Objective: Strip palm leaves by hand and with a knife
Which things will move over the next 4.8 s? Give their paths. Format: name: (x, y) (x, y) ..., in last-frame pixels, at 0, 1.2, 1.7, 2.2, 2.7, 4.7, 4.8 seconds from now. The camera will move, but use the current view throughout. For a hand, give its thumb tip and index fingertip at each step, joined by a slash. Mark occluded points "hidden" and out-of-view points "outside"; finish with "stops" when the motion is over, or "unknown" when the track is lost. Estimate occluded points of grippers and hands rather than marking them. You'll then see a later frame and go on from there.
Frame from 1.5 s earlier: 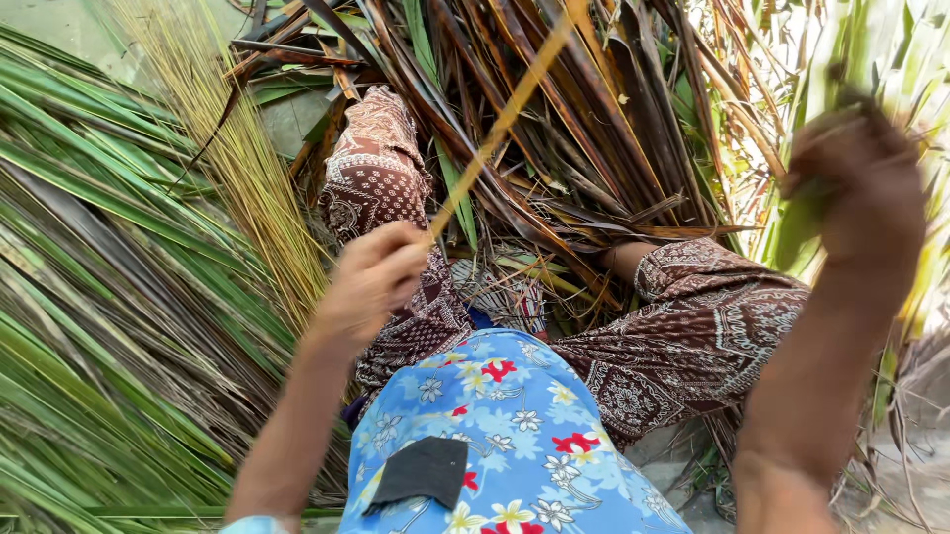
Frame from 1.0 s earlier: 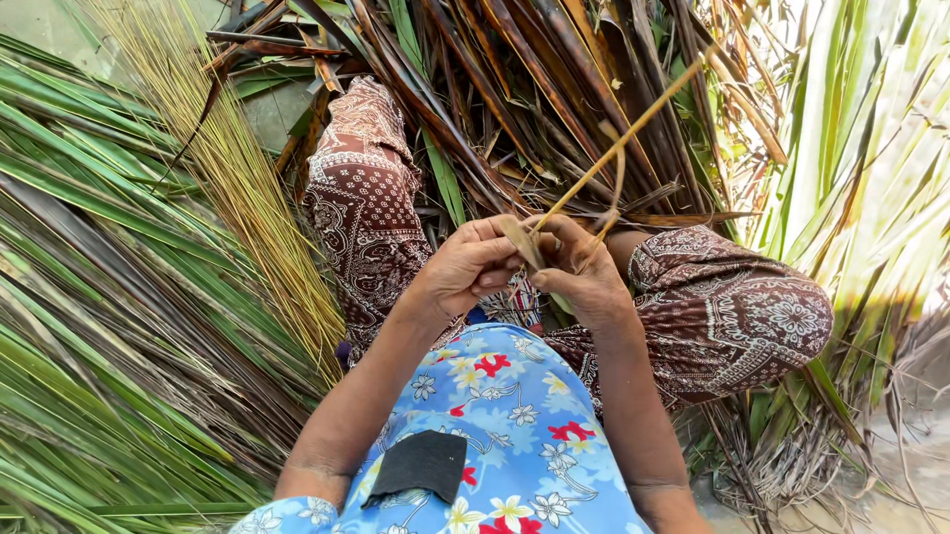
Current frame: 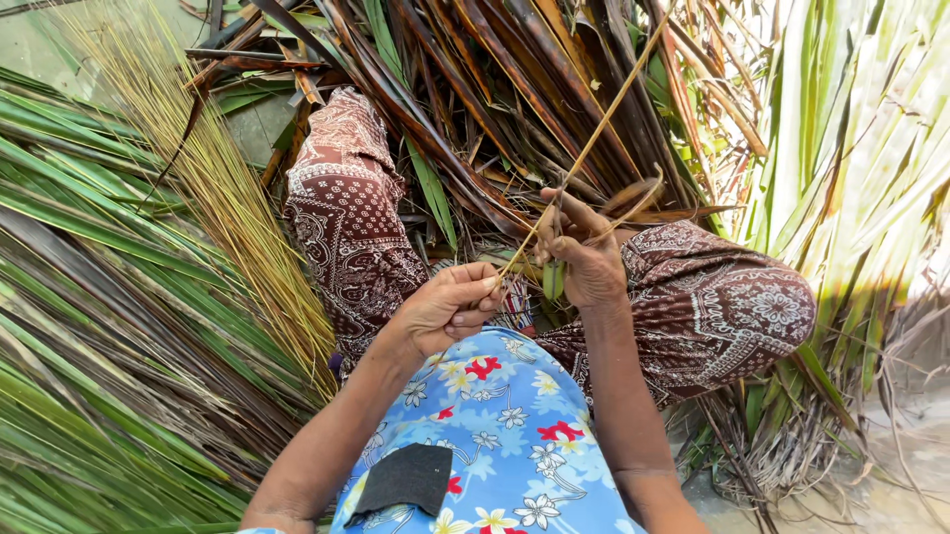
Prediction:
green-handled knife: (555, 245) (704, 82) (629, 130) (561, 174) (499, 213) hidden (779, 107)
thin yellow palm rib: (586, 148) (451, 285) (433, 285) (320, 139) (549, 101) (464, 133) (486, 113)
left hand: (496, 283)/(494, 289) (276, 437)/(274, 440) (216, 465)/(211, 473) (307, 308)/(311, 319) (502, 206)/(501, 206) (362, 321)/(366, 337) (405, 279)/(405, 292)
right hand: (550, 243)/(546, 189) (727, 83)/(713, 48) unknown

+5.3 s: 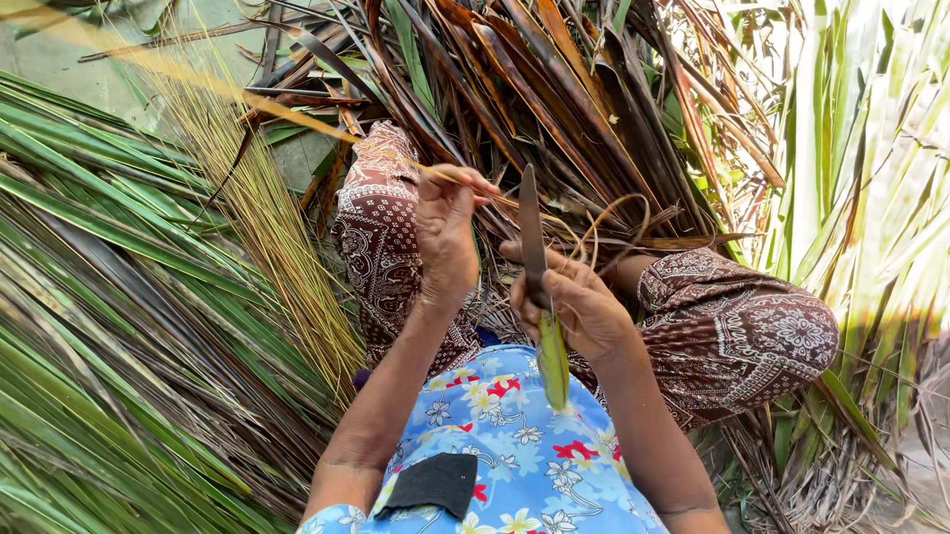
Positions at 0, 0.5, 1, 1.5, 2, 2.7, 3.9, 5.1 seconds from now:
green-handled knife: (540, 289) (590, 225) (546, 262) (596, 231) (624, 232) (561, 264) (570, 237) (592, 158)
thin yellow palm rib: (252, 101) (545, 221) (525, 244) (471, 310) (483, 273) (445, 328) (350, 375) (88, 292)
left hand: (463, 178)/(469, 182) (512, 268)/(513, 261) (524, 251)/(536, 254) (506, 285)/(520, 290) (481, 279)/(493, 285) (493, 278)/(503, 285) (438, 312)/(451, 318) (105, 252)/(119, 249)
right hand: (545, 272)/(512, 251) (588, 217)/(574, 179) (537, 260)/(543, 219) (588, 209)/(592, 171) (624, 197)/(625, 172) (556, 236)/(553, 199) (566, 227)/(560, 204) (589, 186)/(598, 182)

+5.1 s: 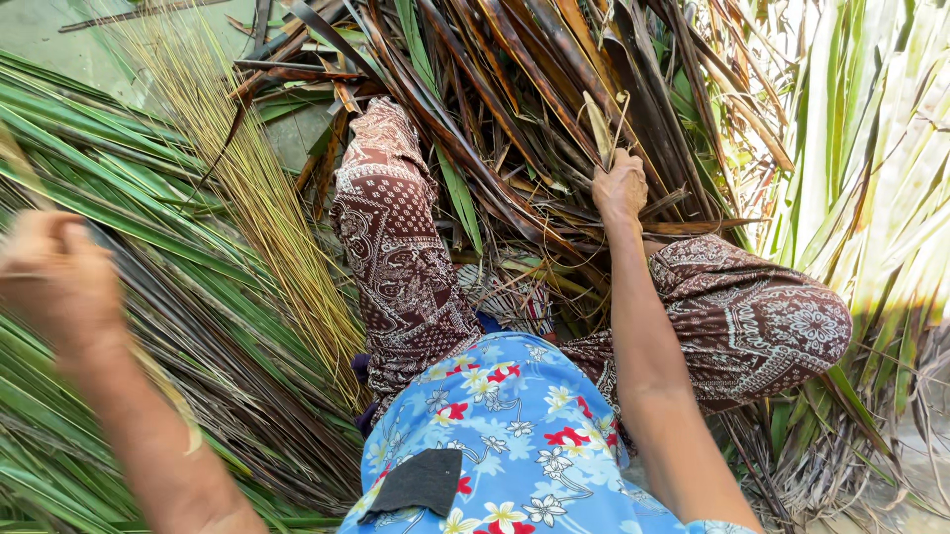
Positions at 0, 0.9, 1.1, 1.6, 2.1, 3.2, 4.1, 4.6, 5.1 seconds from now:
green-handled knife: (603, 141) (579, 156) (576, 169) (590, 169) (631, 218) (594, 244) (837, 131) outside (697, 203)
brown palm leaf with midrib: hidden (507, 58) (479, 94) (477, 56) (510, 88) (571, 146) (512, 194) (281, 80) (503, 146)
left hand: (98, 233)/(112, 230) (298, 253)/(298, 248) (392, 105)/(401, 98) outside outside/(148, 14) (493, 174)/(499, 167) (338, 276)/(340, 271) (302, 90)/(282, 92) (552, 169)/(548, 181)
right hand: (599, 170)/(608, 166) (598, 168)/(597, 158) (587, 183)/(585, 170) (609, 185)/(615, 168) (627, 151)/(630, 145) (566, 231)/(566, 193) (812, 65)/(828, 63) outside (664, 180)/(669, 175)

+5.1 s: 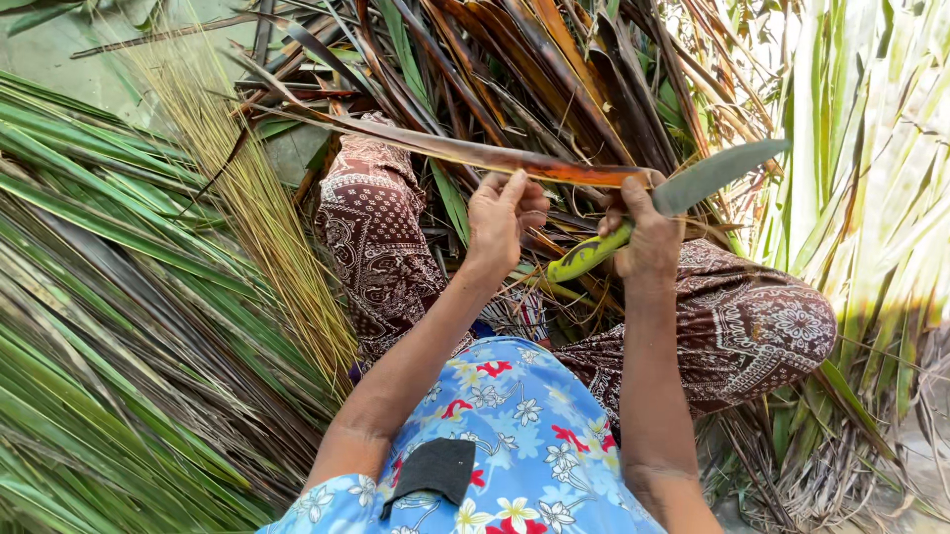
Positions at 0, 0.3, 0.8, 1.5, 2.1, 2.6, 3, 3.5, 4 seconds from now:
green-handled knife: (665, 203) (697, 202) (699, 204) (618, 233) (858, 190) (815, 205) (801, 207) (629, 197) (649, 178)
brown palm leaf with midrib: (475, 153) (475, 153) (401, 160) (403, 195) (344, 83) (453, 147) (521, 186) (587, 225) (602, 207)
left hand: (523, 174)/(520, 185) (496, 169)/(496, 149) (515, 140)/(507, 127) (545, 173)/(545, 157) (330, 88)/(319, 110) unknown
right hand: (632, 181)/(637, 177) (672, 182)/(666, 182) (689, 174)/(684, 149) (592, 202)/(614, 167) (871, 137)/(860, 134) (785, 183)/(772, 178) (787, 189)/(768, 180) (613, 179)/(604, 171) (629, 154)/(637, 153)

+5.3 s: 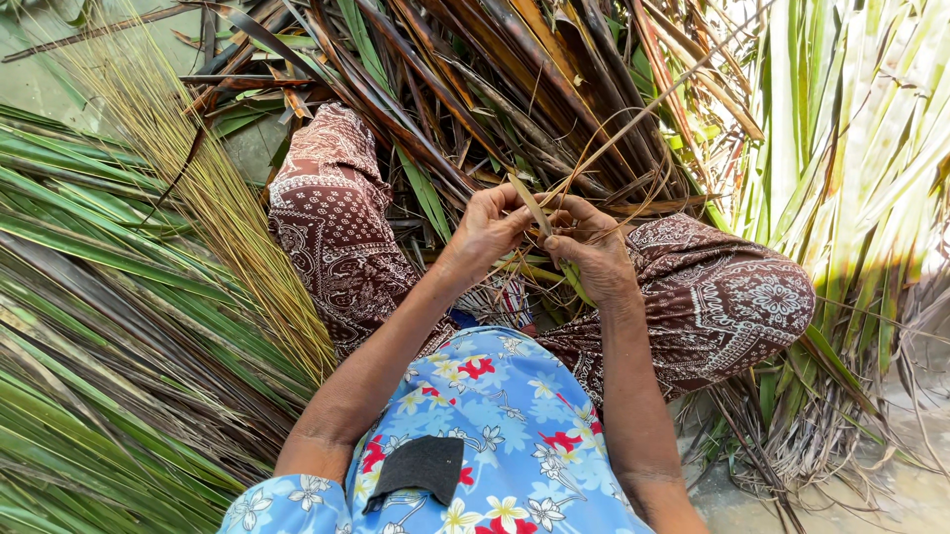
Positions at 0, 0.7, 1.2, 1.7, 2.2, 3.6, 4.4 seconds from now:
green-handled knife: (546, 230) (565, 198) (694, 55) (812, 16) (945, 60) (596, 187) (550, 218)
brown palm leaf with midrib: (572, 178) (530, 198) (582, 125) (542, 154) (437, 111) (546, 221) (498, 218)
left hand: (543, 203)/(545, 211) (484, 256)/(486, 265) (501, 197)/(492, 216) (322, 303)/(319, 316) (299, 293)/(302, 310) (506, 262)/(500, 272) (436, 288)/(433, 297)
right hand: (538, 242)/(543, 201) (560, 167)/(564, 136) outside outside (871, 38)/(933, 26) (596, 195)/(590, 148) (528, 217)/(524, 170)

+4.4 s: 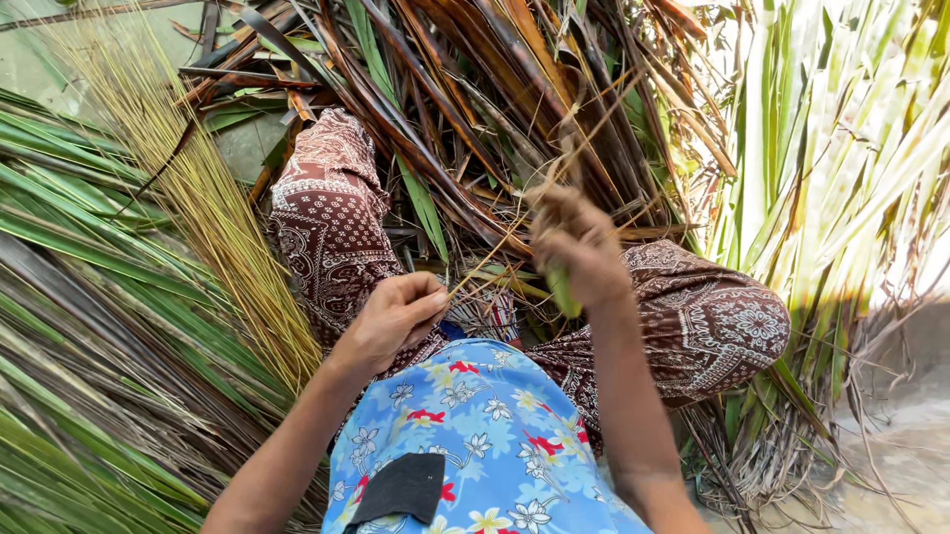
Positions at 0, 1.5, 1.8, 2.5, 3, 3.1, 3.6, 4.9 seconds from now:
green-handled knife: (564, 237) hidden hidden (904, 207) (584, 243) (570, 235) (610, 219) (530, 262)
brown palm leaf with midrib: (512, 234) (236, 331) (251, 277) (241, 184) (271, 278) (276, 280) (502, 250) (486, 267)
left hand: (444, 299)/(441, 308) (193, 381)/(192, 388) (215, 339)/(215, 343) (187, 176)/(156, 174) (475, 215)/(476, 214) (489, 230)/(489, 220) (498, 247)/(502, 252) (509, 253)/(515, 265)

